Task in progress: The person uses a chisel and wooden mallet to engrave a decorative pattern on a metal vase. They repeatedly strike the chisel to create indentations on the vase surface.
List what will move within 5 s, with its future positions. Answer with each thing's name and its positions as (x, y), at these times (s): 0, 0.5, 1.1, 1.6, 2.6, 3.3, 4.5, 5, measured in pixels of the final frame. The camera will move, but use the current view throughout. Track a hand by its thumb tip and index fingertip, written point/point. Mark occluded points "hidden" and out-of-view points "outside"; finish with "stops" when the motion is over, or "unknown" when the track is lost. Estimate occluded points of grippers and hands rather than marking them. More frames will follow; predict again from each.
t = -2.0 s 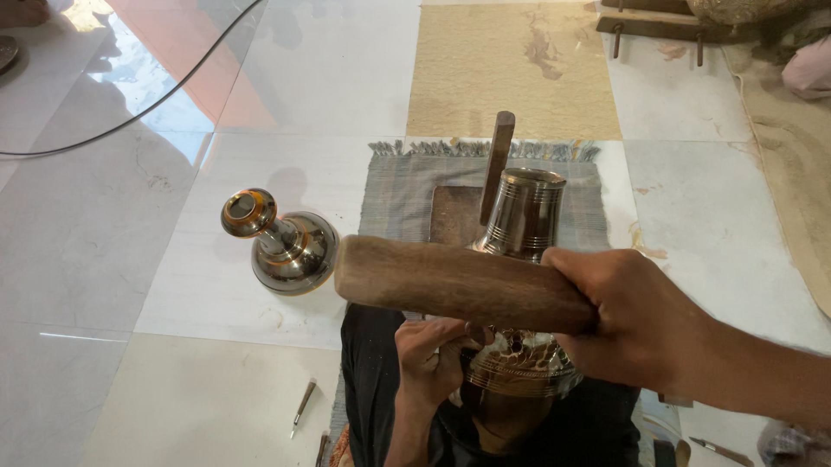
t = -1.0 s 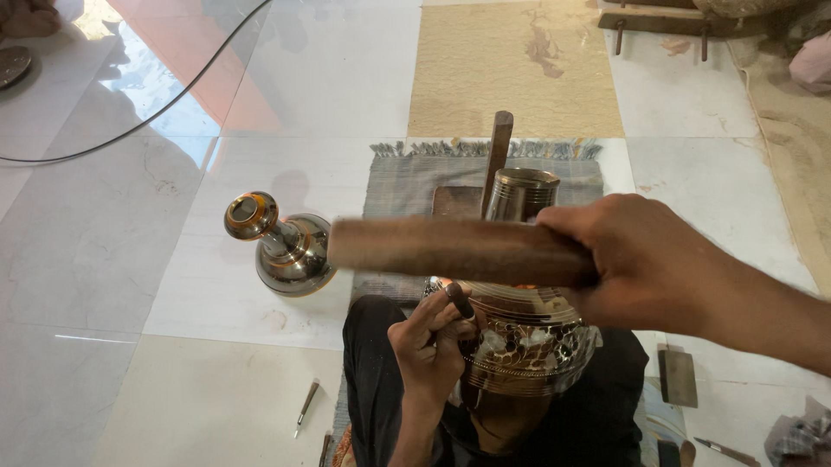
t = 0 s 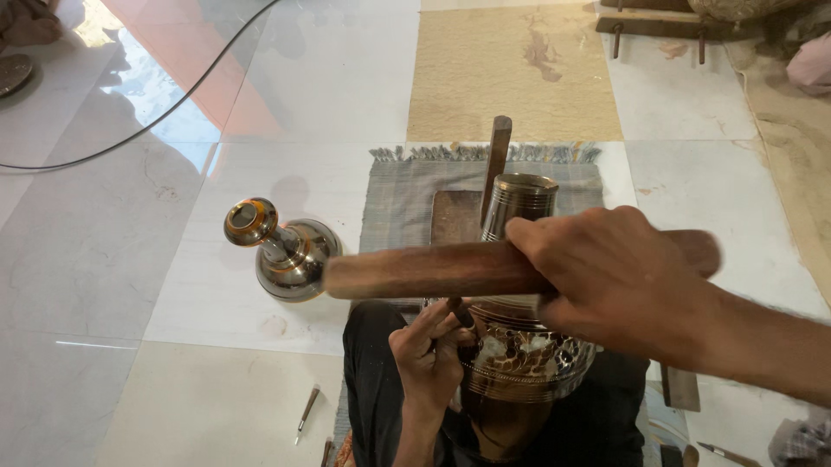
wooden mallet stick: (500, 267) (521, 259) (646, 310) (657, 340) (766, 377) (652, 384) (760, 466) outside
small dark engraving chisel: (464, 317) (455, 318) (506, 341) (508, 338) (505, 345) hidden (539, 380) (548, 384)
left hand: (458, 317)/(459, 294) (474, 338)/(458, 303) (470, 328)/(498, 319) (466, 338)/(505, 314) (482, 349)/(517, 324) (485, 353)/(528, 342) (481, 350)/(540, 354) (491, 353)/(555, 363)
right hand: (543, 293)/(537, 276) (553, 322)/(547, 290) (618, 356)/(631, 342) (672, 379)/(666, 339) (676, 390)/(675, 348) (677, 378)/(697, 392) (720, 445)/(716, 429) (745, 447)/outside

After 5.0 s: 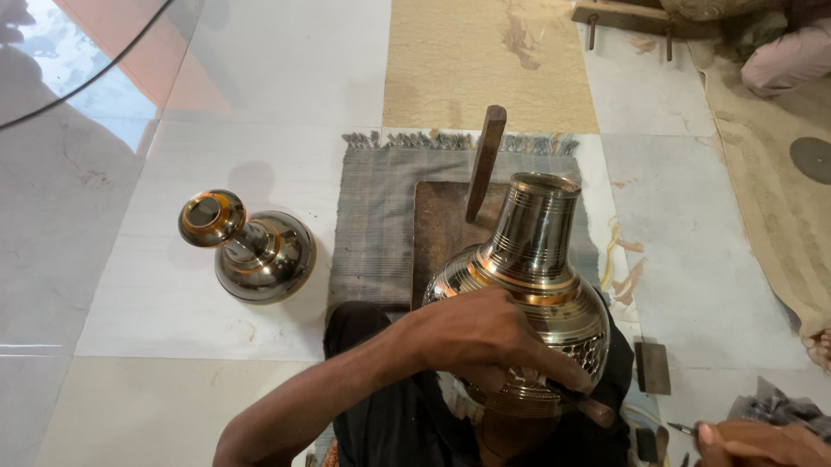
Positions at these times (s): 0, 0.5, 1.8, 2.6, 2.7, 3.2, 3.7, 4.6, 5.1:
wooden mallet stick: (773, 444) (734, 443) outside (708, 451) (728, 464) (705, 401) (792, 463) (788, 461) (753, 465)
small dark engraving chisel: (579, 402) (585, 409) (587, 397) (589, 402) (587, 398) (586, 382) (586, 386) (584, 393) (588, 400)
left hand: (512, 369)/(587, 381) (523, 370)/(593, 387) (520, 358)/(598, 375) (518, 358)/(595, 372) (517, 360)/(594, 373) (515, 360)/(587, 358) (516, 356)/(588, 364) (526, 360)/(590, 367) (518, 363)/(595, 377)
right hand: (706, 429)/(723, 446) (723, 427)/(733, 431) (701, 425)/(712, 417) (700, 429)/(714, 430) (695, 429)/(711, 431) (691, 418)/(703, 426) (715, 436)/(726, 450) (705, 424)/(717, 429) (697, 435)/(708, 432)

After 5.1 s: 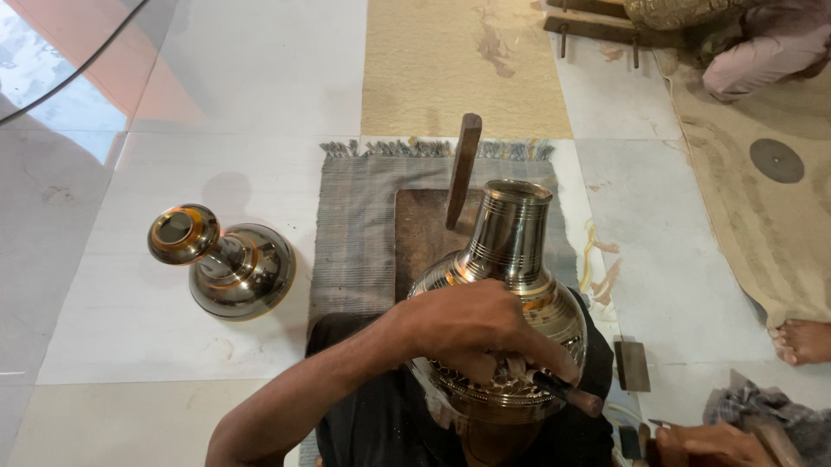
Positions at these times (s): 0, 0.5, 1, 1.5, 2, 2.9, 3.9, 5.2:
wooden mallet stick: (721, 445) (656, 446) outside (610, 463) (554, 387) (536, 312) (542, 320) (602, 299)
small dark engraving chisel: (566, 393) (562, 402) (558, 414) (532, 338) (493, 339) (480, 338) hidden (518, 336)
left hand: (498, 360)/(572, 370) (501, 361)/(578, 382) (490, 360)/(568, 392) (519, 327)/(569, 323) (456, 337)/(500, 319) (443, 340)/(487, 323) (441, 335)/(478, 329) (457, 348)/(503, 327)
right hand: (669, 420)/(679, 417) (649, 442)/(655, 426) (643, 448)/(648, 433) (590, 441)/(598, 426) (550, 433)/(560, 409) (613, 361)/(601, 316) (603, 377)/(598, 326) (615, 372)/(614, 336)

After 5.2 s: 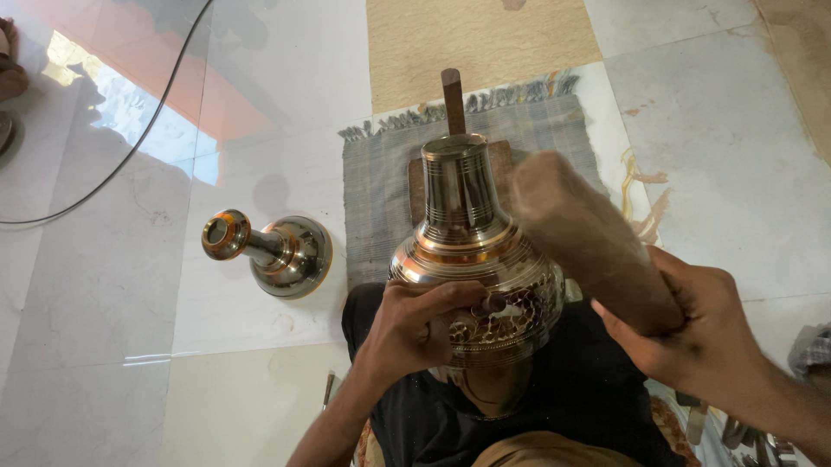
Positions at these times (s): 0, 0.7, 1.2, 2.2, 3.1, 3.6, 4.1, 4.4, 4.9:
wooden mallet stick: (604, 253) (564, 295) (569, 300) (691, 286) (750, 316) (677, 321) (621, 201) (557, 223) (526, 261)
small dark engraving chisel: (493, 305) hidden hidden (517, 310) (515, 314) (509, 303) (470, 287) (477, 283) (468, 290)
left hand: (432, 321)/(472, 297) (441, 316)/(468, 299) (447, 331)/(474, 301) (465, 321)/(500, 292) (470, 312)/(510, 297) (462, 304)/(500, 286) (442, 300)/(469, 271) (432, 290)/(467, 270) (432, 290)/(468, 270)
right hand: (621, 335)/(622, 294) (606, 342)/(613, 307) (631, 351)/(627, 303) (636, 355)/(638, 320) (734, 353)/(731, 320) (692, 353)/(704, 333) (604, 300)/(619, 274) (573, 285)/(586, 258) (585, 302)/(586, 269)

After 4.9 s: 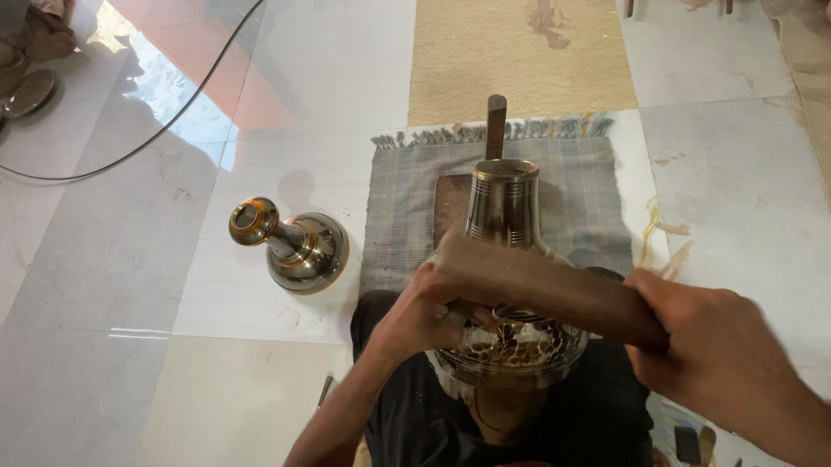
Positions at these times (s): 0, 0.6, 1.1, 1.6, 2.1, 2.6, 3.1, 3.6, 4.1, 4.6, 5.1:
wooden mallet stick: (558, 292) (578, 267) (501, 233) (468, 228) (479, 260) (488, 257) (484, 219) (491, 260) (509, 258) (508, 215) (488, 238)
small dark engraving chisel: (500, 313) (445, 280) (459, 290) (462, 288) (464, 298) (465, 301) (471, 294) (474, 299) (482, 299) (476, 278) (478, 282)
left hand: (462, 306)/(504, 293) (459, 305)/(444, 262) (457, 298)/(456, 266) (455, 296)/(455, 266) (455, 296)/(457, 271) (455, 297)/(462, 273) (449, 299)/(466, 273) (451, 297)/(473, 277) (455, 296)/(477, 284) (460, 288)/(470, 257) (462, 289)/(473, 255)
right hand: (616, 342)/(620, 309) (598, 333)/(611, 309) (536, 286)/(539, 243) (559, 291)/(544, 258) (555, 292)/(544, 260) (573, 280)/(556, 256) (545, 295)/(548, 269) (558, 299)/(557, 272) (564, 306)/(562, 277) (539, 282)/(546, 242) (542, 276)/(543, 242)

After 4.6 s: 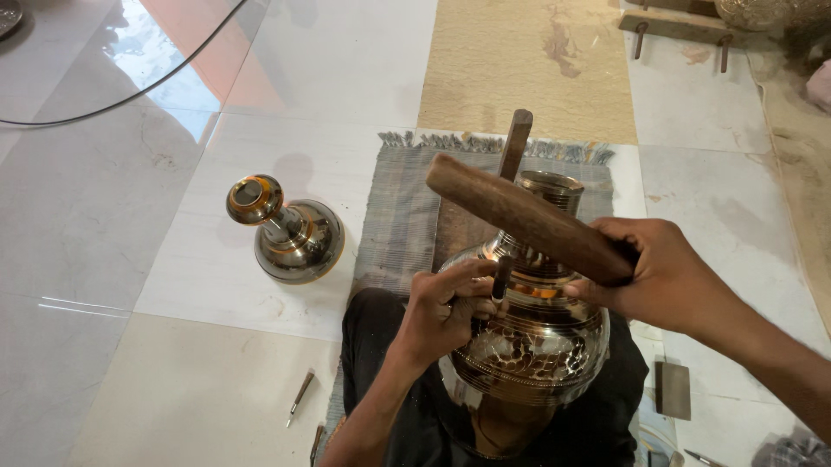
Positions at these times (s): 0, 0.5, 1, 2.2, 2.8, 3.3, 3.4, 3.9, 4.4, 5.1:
wooden mallet stick: (539, 224) (522, 244) (547, 219) (578, 257) (695, 273) (641, 299) (659, 276) (690, 278) (677, 298) (729, 284)
small dark engraving chisel: (501, 282) (501, 286) (505, 284) (517, 292) (523, 297) (508, 285) (509, 283) (517, 287) (519, 291) (420, 225)
left hand: (481, 290)/(500, 260) (481, 291)/(501, 259) (485, 294)/(507, 256) (485, 299)/(515, 272) (487, 302)/(521, 276) (489, 290)/(509, 261) (491, 291)/(509, 261) (486, 293)/(516, 267) (489, 289)/(519, 269) (439, 248)/(436, 225)
right hand: (565, 292)/(571, 255) (574, 286)/(578, 253) (581, 283)/(585, 256) (623, 316)/(633, 292) (694, 349)/(696, 318) (658, 359)/(675, 333) (668, 352)/(688, 324) (717, 329)/(723, 310) (710, 347)/(709, 322) (663, 334)/(676, 312)

